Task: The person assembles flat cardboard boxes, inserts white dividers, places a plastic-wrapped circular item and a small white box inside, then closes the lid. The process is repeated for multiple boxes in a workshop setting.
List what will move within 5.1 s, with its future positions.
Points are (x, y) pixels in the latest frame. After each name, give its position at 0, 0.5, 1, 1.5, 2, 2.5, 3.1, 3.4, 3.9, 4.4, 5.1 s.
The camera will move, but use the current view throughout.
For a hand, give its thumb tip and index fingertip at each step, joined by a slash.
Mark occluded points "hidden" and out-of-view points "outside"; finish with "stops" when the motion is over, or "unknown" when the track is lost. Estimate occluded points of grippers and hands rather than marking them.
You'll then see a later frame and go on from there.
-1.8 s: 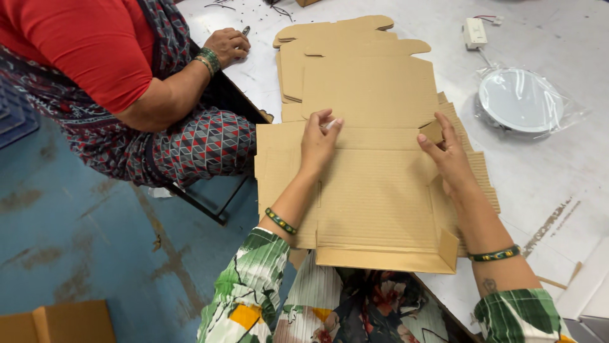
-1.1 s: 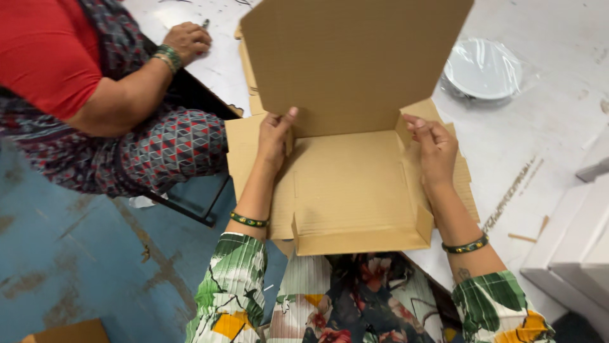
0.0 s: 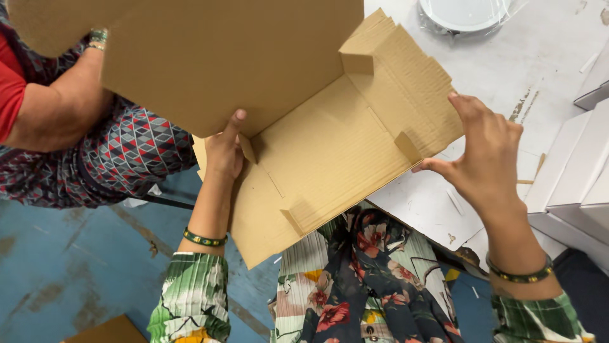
folding cardboard box, white outside: (309, 129) (304, 128) (307, 137) (311, 135) (303, 136) (307, 131) (309, 130) (317, 117) (317, 111) (319, 109) (364, 85)
left hand: (244, 112)/(233, 100) (250, 110)/(236, 92) (252, 113)/(241, 101) (254, 111)/(247, 98) (254, 118)/(244, 100) (257, 120)/(245, 101) (260, 117)/(251, 110) (266, 111)/(260, 97) (261, 111)/(258, 97) (256, 104)/(252, 94) (245, 118)/(221, 84)
right hand: (414, 174)/(454, 99) (428, 121)/(413, 97) (355, 142)/(370, 79) (434, 201)/(468, 118) (392, 213)/(385, 157) (416, 188)/(391, 143) (384, 163)/(377, 149) (369, 122)/(394, 95) (384, 128)/(397, 95) (389, 126)/(386, 96) (399, 151)/(408, 114)

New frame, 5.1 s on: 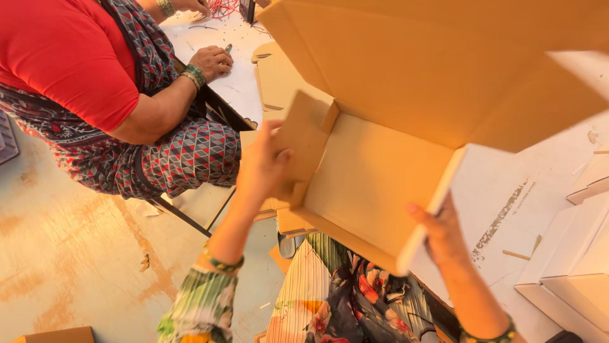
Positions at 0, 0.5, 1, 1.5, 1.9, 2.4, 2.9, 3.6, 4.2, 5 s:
folding cardboard box, white outside: (390, 148) (390, 141) (383, 148) (391, 144) (375, 138) (363, 132) (372, 127) (370, 121) (363, 128) (363, 120)
plastic-wrapped round white light: (473, 103) (473, 103) (473, 103) (473, 103) (473, 103) (473, 103) (499, 103) (521, 104) (395, 125) (351, 163)
left hand: (288, 153)/(278, 123) (332, 157)/(337, 131) (329, 152)/(317, 133) (323, 132)/(319, 123) (317, 129)/(311, 107) (300, 156)/(303, 127) (310, 160)/(312, 132) (316, 141)/(320, 120) (311, 137)/(317, 122) (307, 139)/(307, 128)
right hand: (411, 207)/(422, 180) (395, 185)/(399, 173) (395, 191)/(397, 174) (388, 194)/(393, 174) (378, 197)/(387, 175) (487, 135)/(495, 131) (480, 95)/(494, 89) (549, 118)/(532, 111) (400, 171)/(416, 148) (433, 169)/(460, 148)

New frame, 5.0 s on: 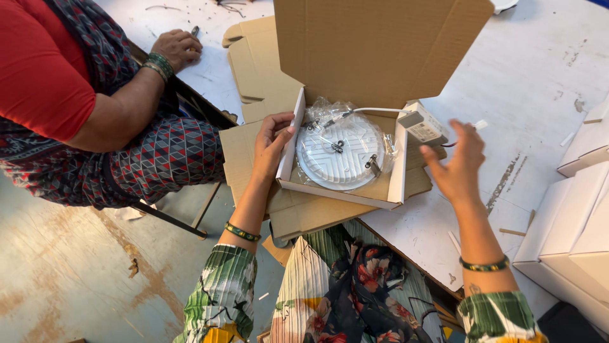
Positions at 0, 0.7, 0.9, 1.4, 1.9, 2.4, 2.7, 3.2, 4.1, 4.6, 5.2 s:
folding cardboard box, white outside: (352, 105) (361, 99) (361, 99) (361, 99) (361, 99) (355, 120) (352, 121) (361, 123) (370, 122) (369, 189) (365, 189)
small white driver box: (422, 126) (387, 98) (383, 105) (383, 124) (399, 149) (399, 149) (399, 149) (399, 149) (399, 149) hidden hidden
left hand: (292, 129)/(291, 117) (346, 105)/(344, 97) (347, 113)/(343, 95) (364, 135)/(358, 110) (362, 148)/(361, 123) (340, 156)/(345, 128) (260, 43)/(246, 26) (283, 66)/(283, 57) (302, 100)/(322, 83) (361, 183)/(361, 146) (296, 260)/(297, 245)
right hand: (425, 150)/(452, 126) (389, 120)/(401, 101) (386, 127)/(393, 107) (365, 158)/(378, 141) (447, 210)/(447, 200) (366, 203)/(366, 188) (366, 209)/(386, 207) (450, 158)/(456, 142) (505, 85)/(442, 65) (392, 185)/(380, 167) (439, 247)/(442, 214)

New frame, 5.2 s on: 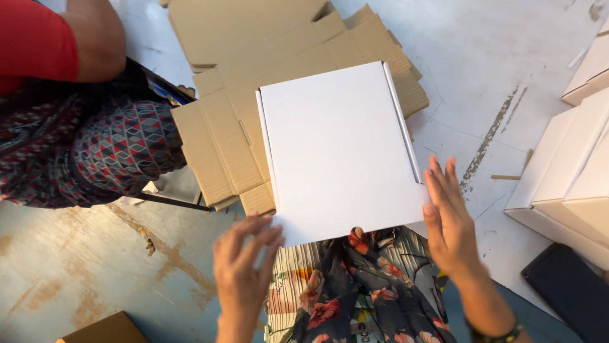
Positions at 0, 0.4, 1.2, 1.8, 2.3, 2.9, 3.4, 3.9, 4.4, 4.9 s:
folding cardboard box, white outside: (341, 152) (339, 156) (347, 148) (345, 146) (350, 145) (354, 137) (348, 146) (344, 144) stops
left hand: (275, 237)/(273, 222) (293, 249)/(278, 221) (299, 241)/(284, 222) (296, 231)/(288, 215) (294, 228)/(289, 214) (294, 218)/(292, 204) (292, 226)/(283, 206) (293, 228)/(281, 208) (298, 237)/(278, 161) (298, 240)/(295, 176)
right hand: (424, 205)/(427, 170) (433, 202)/(422, 175) (418, 203)/(422, 174) (422, 202)/(423, 156) (437, 192)/(426, 197) (436, 184)/(428, 190) (427, 197)/(421, 198) (419, 197)/(421, 178) (414, 204)/(406, 145) (413, 210)/(404, 157)

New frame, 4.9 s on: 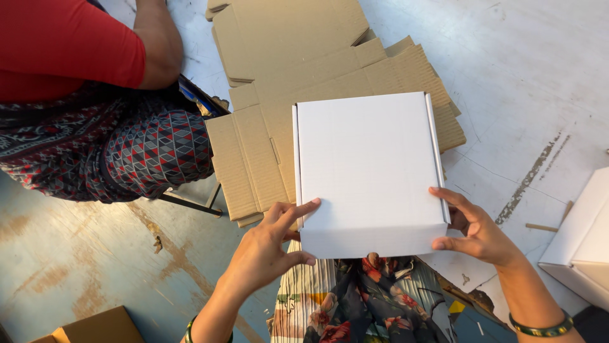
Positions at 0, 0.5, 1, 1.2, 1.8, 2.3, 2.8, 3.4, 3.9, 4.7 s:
folding cardboard box, white outside: (367, 171) (400, 151) (420, 140) (417, 130) (417, 135) (416, 130) (427, 144) (408, 132) (393, 136) (389, 143)
left hand: (317, 267)/(319, 200) (274, 178)/(279, 128) (313, 131)/(320, 80) (313, 123)/(322, 75) (352, 144)/(322, 111) (328, 133)/(327, 129) (297, 156)/(328, 158) (318, 113)/(336, 118) (317, 118)/(330, 117) (424, 84)/(407, 38)
right hand: (435, 248)/(430, 192) (538, 151)/(496, 108) (560, 108)/(567, 84) (566, 101)/(578, 84) (530, 129)/(545, 99) (527, 138)/(517, 120) (607, 174)/(522, 161) (562, 85)/(509, 91) (401, 99)/(418, 27) (396, 138)/(413, 93)

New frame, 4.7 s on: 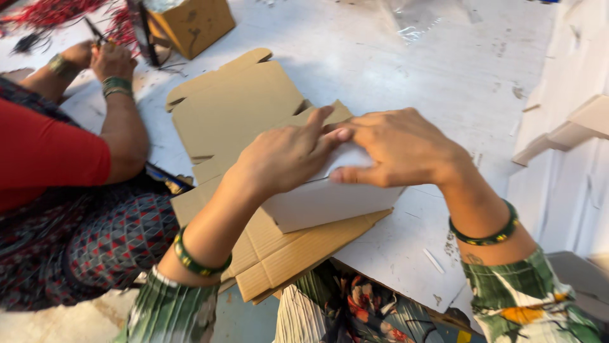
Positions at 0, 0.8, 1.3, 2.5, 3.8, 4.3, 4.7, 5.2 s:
folding cardboard box, white outside: (333, 186) (319, 192) (317, 188) (319, 205) hidden hidden hidden hidden
left hand: (345, 136)/(327, 104) (237, 196)/(241, 193) (270, 224)/(268, 214) (268, 229)/(264, 217) (266, 221)/(268, 213) (230, 283)/(227, 280) (242, 301)/(235, 290) (252, 303)/(233, 280)
right hand: (336, 181)/(344, 143) (341, 213)/(322, 143) (344, 219)/(326, 140) (356, 237)/(334, 166) (552, 262)/(600, 235) (387, 233)/(402, 206) (380, 235)/(398, 204) (371, 232)/(391, 201)

